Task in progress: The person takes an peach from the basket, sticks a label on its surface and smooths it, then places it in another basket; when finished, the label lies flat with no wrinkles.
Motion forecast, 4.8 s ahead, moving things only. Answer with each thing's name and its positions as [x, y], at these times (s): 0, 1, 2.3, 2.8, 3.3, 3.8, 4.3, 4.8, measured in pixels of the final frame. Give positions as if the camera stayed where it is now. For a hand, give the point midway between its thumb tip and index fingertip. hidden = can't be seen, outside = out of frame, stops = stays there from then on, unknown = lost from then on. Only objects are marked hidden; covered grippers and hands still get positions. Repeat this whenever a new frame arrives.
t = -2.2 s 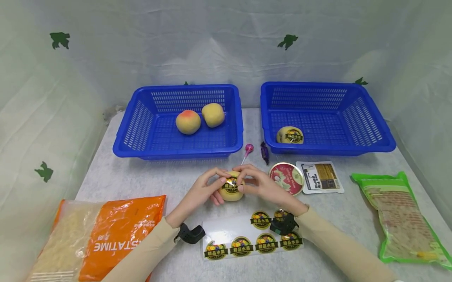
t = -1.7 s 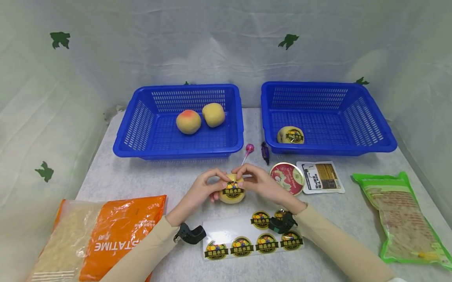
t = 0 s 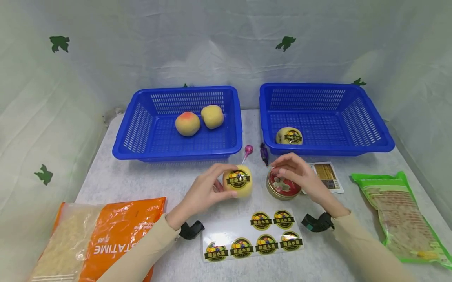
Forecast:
yellow-pink peach: [237, 182] [287, 105] [291, 108] [289, 114] [289, 117] [287, 117] [283, 120] [283, 120]
left hand: [231, 180] [283, 102] [289, 103] [288, 110] [285, 115] [281, 109] [271, 92] [200, 89]
right hand: [272, 167] [319, 149] [319, 149] [319, 149] [318, 149] [318, 149] [319, 149] [304, 152]

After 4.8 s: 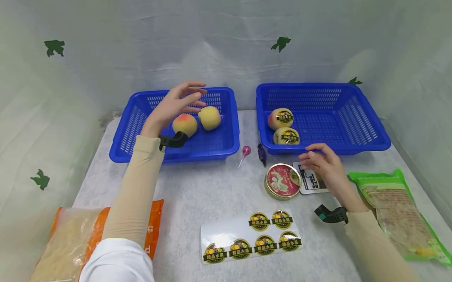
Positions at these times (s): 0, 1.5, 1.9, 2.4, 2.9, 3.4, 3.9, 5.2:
yellow peach: [209, 118] [209, 118] [209, 118] [204, 120] [203, 125] [200, 124] [193, 112] [235, 173]
left hand: [197, 91] [159, 151] stops
right hand: [301, 152] [200, 96] [199, 104] [197, 113] [196, 118] [193, 117] [186, 104] [231, 166]

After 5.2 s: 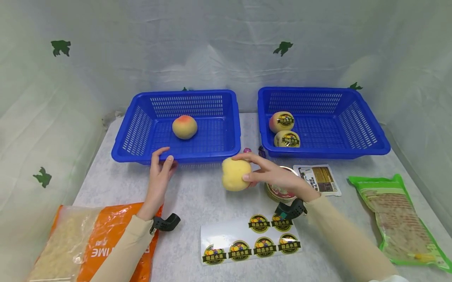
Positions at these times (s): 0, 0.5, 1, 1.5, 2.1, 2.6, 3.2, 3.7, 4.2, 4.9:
yellow peach: [236, 174] [231, 191] [230, 187] stops
black and gold fruit label: [259, 224] [259, 224] [259, 224] [259, 224] [259, 224] [259, 224] [258, 226] [258, 225] [257, 219] [235, 193]
left hand: [163, 152] [163, 152] [163, 151] [181, 163] [235, 237] [240, 244] [239, 246] [239, 246] [237, 246] [218, 198]
right hand: [232, 167] [225, 185] [227, 180] [239, 179] [252, 208] [252, 219] [252, 222] [251, 223] [249, 213] [228, 184]

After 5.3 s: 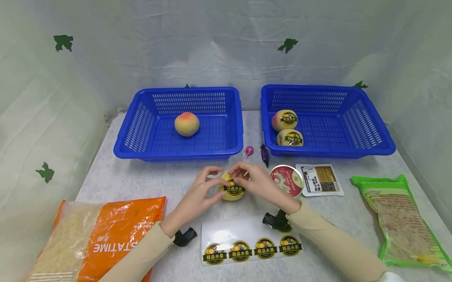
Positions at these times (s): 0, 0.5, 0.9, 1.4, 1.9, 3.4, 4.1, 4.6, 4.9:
right hand: [226, 177] [229, 181] [231, 189] [232, 187] [236, 182] [234, 178] [232, 184] [234, 184] [236, 182]

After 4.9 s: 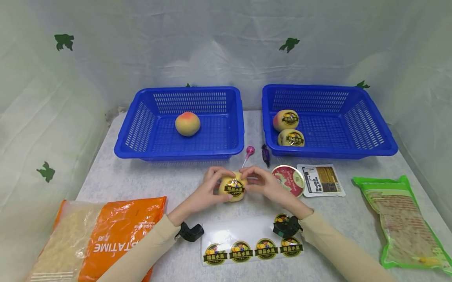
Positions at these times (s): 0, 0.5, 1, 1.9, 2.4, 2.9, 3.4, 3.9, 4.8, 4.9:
yellow peach: [232, 186] [232, 187] [249, 175] [307, 125] [319, 121] [324, 124] [319, 127] [315, 140] stops
black and gold fruit label: [234, 188] [234, 187] [249, 176] [311, 121] [323, 116] [329, 118] [323, 121] [318, 138] stops
left hand: [228, 185] [229, 187] [243, 175] [304, 121] [317, 117] [323, 118] [318, 123] [310, 138] [288, 120] [275, 124]
right hand: [237, 182] [270, 172] [315, 159] [329, 155] [328, 155] [328, 156] [328, 155] [328, 156] [326, 154] [323, 155]

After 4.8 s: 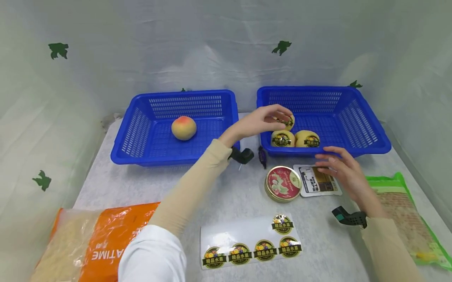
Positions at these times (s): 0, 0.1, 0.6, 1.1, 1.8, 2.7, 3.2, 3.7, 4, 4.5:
yellow peach with red tip: [184, 128] [184, 128] [184, 128] [184, 128] [184, 128] [182, 129] [185, 131] [188, 134] [189, 138] [183, 127]
left hand: [281, 121] [268, 126] [196, 152] [164, 157] [159, 151] stops
right hand: [319, 154] [317, 155] [289, 149] [246, 127] [189, 100] [170, 123] [176, 131] [177, 136] [180, 138] [173, 124]

